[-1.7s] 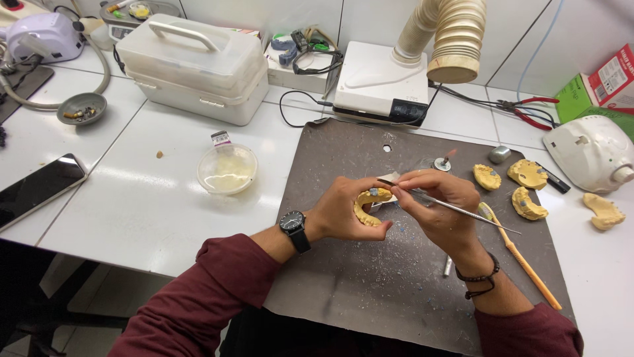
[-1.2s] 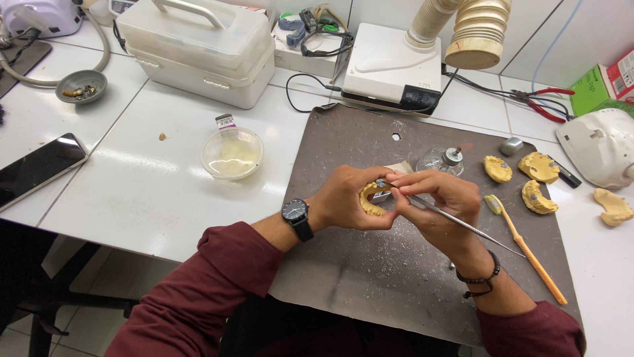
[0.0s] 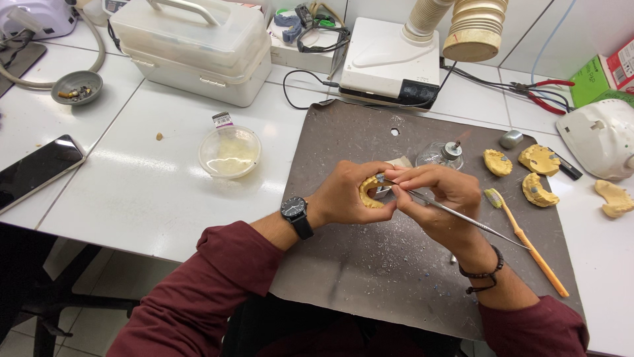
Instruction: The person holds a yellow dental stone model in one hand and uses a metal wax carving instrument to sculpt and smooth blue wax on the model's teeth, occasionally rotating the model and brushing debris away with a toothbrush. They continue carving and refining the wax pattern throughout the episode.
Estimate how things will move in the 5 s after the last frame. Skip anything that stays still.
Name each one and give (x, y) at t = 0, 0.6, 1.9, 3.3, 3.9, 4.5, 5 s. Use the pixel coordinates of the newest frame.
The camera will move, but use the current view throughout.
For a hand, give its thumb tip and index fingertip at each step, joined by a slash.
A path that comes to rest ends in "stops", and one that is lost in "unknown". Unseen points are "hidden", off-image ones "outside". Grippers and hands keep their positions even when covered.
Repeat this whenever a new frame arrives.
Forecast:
yellow dental arch model with blue wax: (369, 191) (371, 184) (387, 168) (400, 194) (398, 191) (386, 179) (392, 192)
thin metal wax carving instrument: (456, 214) (472, 210) (456, 206) (466, 211) (461, 207) (456, 213) (488, 211)
left hand: (394, 207)/(398, 175) (399, 206)/(398, 166) (391, 192)/(386, 138) (400, 218)/(395, 185) (402, 213)/(394, 179) (405, 198)/(393, 141) (412, 211)/(400, 170)
right hand: (396, 189)/(402, 186) (416, 176)/(422, 172) (410, 174)/(417, 158) (416, 174)/(417, 165) (419, 169)/(416, 165) (413, 189)/(415, 173) (428, 192)/(432, 190)

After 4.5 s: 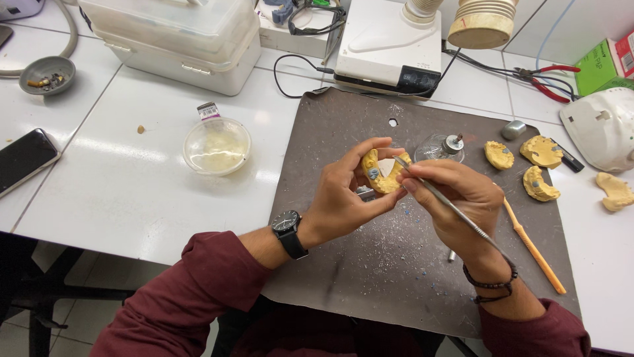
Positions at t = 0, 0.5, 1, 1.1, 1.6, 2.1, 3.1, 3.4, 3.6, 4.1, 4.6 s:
yellow dental arch model with blue wax: (383, 176) (390, 191) (385, 219) (385, 222) (390, 223) (392, 221) (389, 205) (388, 205) (388, 205) (387, 205) (382, 210)
thin metal wax carving instrument: (456, 211) (477, 208) (480, 212) (479, 211) (465, 208) (466, 203) (441, 212) (440, 224) (438, 223) (437, 225) (509, 210)
left hand: (403, 195)/(391, 136) (410, 210)/(398, 167) (390, 253)/(415, 212) (391, 258)/(417, 218) (396, 256)/(419, 220) (399, 255)/(420, 204) (416, 236)/(407, 179) (414, 234)/(406, 182) (413, 235)/(406, 183) (417, 232)/(407, 183) (412, 234)/(393, 182)
right hand: (412, 185)/(413, 169) (427, 189)/(431, 187) (434, 184)/(450, 179) (438, 184)/(451, 182) (439, 185)/(450, 180) (436, 182)/(445, 179) (414, 200)/(428, 202) (410, 204)/(423, 205) (406, 204)/(419, 204) (407, 204)/(421, 206) (495, 212)/(511, 206)

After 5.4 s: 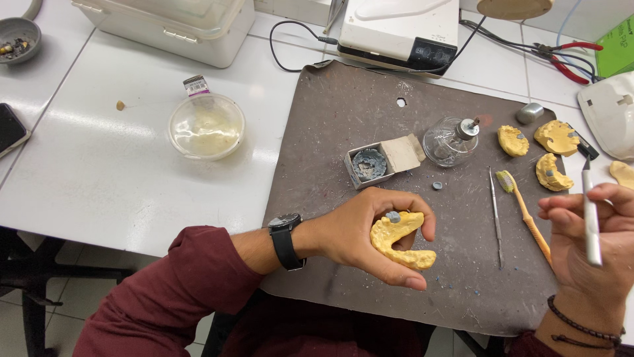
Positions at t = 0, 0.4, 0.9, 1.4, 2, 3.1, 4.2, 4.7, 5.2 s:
yellow dental arch model with blue wax: (392, 239) (392, 239) (398, 235) (401, 205) (404, 226) (390, 204) (395, 210) (388, 204) (394, 202)
thin metal wax carving instrument: (495, 218) (495, 218) (495, 218) (495, 218) (495, 218) (495, 218) (495, 218) (495, 218) (521, 205)
silver-handled craft scalpel: (589, 210) (592, 250) (491, 221) (468, 185) (461, 192) (487, 198) (540, 165) (462, 171) (462, 171)
left hand: (413, 285)/(419, 246) (411, 287)/(418, 247) (415, 275)/(432, 229) (423, 235)/(402, 180) (426, 249)/(412, 209) (413, 237)/(417, 183) (423, 239)/(414, 181) (418, 233)/(405, 173) (423, 230)/(411, 170)
right hand: (564, 213)/(586, 202) outside/(602, 245) (461, 235)/(449, 208) (430, 184)/(430, 171) (421, 191)/(420, 178) (452, 188)/(449, 178) (483, 184)/(511, 154) (497, 232)/(508, 211) (508, 201)/(523, 186)

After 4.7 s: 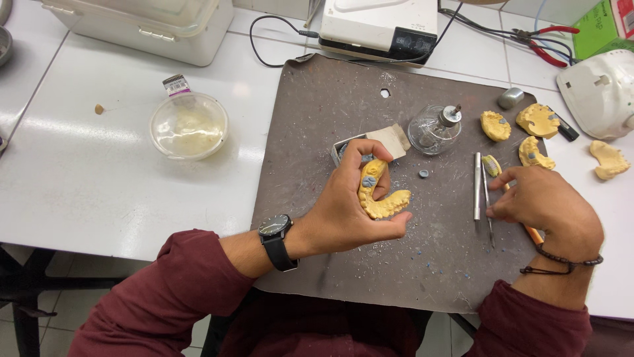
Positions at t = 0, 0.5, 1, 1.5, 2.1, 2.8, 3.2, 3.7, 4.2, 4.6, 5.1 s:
thin metal wax carving instrument: (487, 203) (505, 185) (483, 210) (427, 216) (422, 244) (436, 241) (431, 237) (435, 239) (439, 234) (431, 244) (429, 245)
left hand: (407, 222)/(391, 162) (411, 218)/(396, 159) (408, 216)/(390, 161) (404, 206)/(381, 150) (404, 199)/(388, 154) (406, 214)/(391, 163) (408, 219)/(397, 164) (408, 219)/(397, 165) (409, 218)/(397, 165) (412, 208)/(392, 160) (404, 206)/(389, 162)
right hand: (486, 217)/(496, 196) (495, 186)/(509, 171) (470, 183)/(451, 175) (400, 188)/(404, 176) (395, 192)/(407, 193) (400, 191)/(412, 192) (402, 189)/(411, 192) (401, 192)/(412, 193) (401, 191)/(414, 193) (397, 191)/(415, 198) (394, 192)/(409, 197)

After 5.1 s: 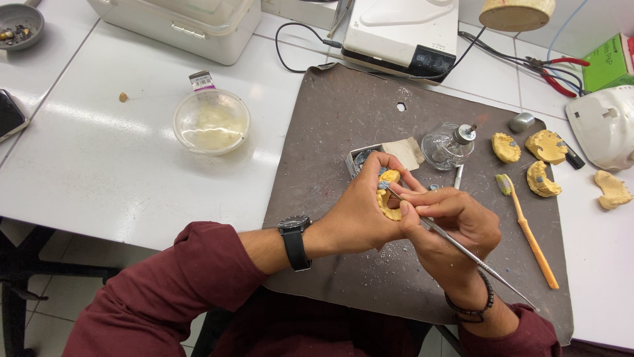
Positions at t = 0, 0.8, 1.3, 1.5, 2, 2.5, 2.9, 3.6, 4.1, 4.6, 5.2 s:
yellow dental arch model with blue wax: (386, 195) (386, 196) (386, 195) (387, 196) (385, 195) (385, 195) (385, 196) (400, 218) (390, 194) stops
thin metal wax carving instrument: (462, 249) (458, 250) (459, 251) (465, 250) (457, 254) (458, 254) (458, 254) (541, 233) (511, 215) (497, 217) (493, 217)
left hand: (413, 218)/(400, 174) (412, 212)/(400, 172) (412, 211)/(401, 171) (422, 222)/(404, 169) (415, 217)/(396, 166) (416, 216)/(396, 165) (415, 218)/(397, 167) (416, 254)/(428, 202) (411, 230)/(428, 183) (404, 230)/(422, 184) (407, 231)/(422, 184)
right hand: (404, 202)/(419, 209) (403, 202)/(418, 208) (403, 204)/(417, 209) (407, 205)/(422, 210) (405, 207)/(417, 212) (403, 205)/(416, 211) (403, 207)/(418, 211) (533, 196)/(478, 183) (442, 192)/(448, 178) (423, 196)/(435, 182) (439, 184)/(446, 167)

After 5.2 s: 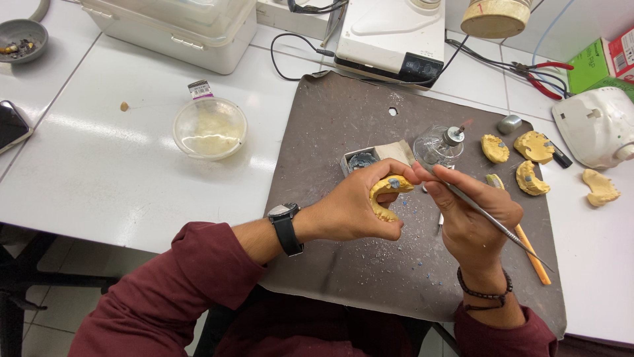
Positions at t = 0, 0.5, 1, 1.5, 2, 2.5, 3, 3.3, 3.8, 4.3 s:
thin metal wax carving instrument: (483, 214) (477, 228) (472, 229) (524, 224) (511, 212) (492, 227) (485, 229) (487, 230) (471, 234) (467, 238)
left hand: (401, 230)/(415, 184) (400, 227)/(415, 180) (397, 226)/(411, 182) (401, 246)/(427, 207) (398, 238)/(410, 187) (398, 235)/(409, 182) (396, 234)/(407, 184) (397, 233)/(406, 183) (401, 225)/(403, 176) (401, 223)/(401, 175)
right hand: (430, 184)/(436, 167) (411, 191)/(422, 190) (405, 196)/(414, 193) (480, 179)/(461, 165) (484, 181)/(456, 192) (423, 196)/(433, 193) (415, 198)/(426, 194) (413, 202)/(423, 198) (408, 197)/(419, 192) (404, 199)/(413, 191)

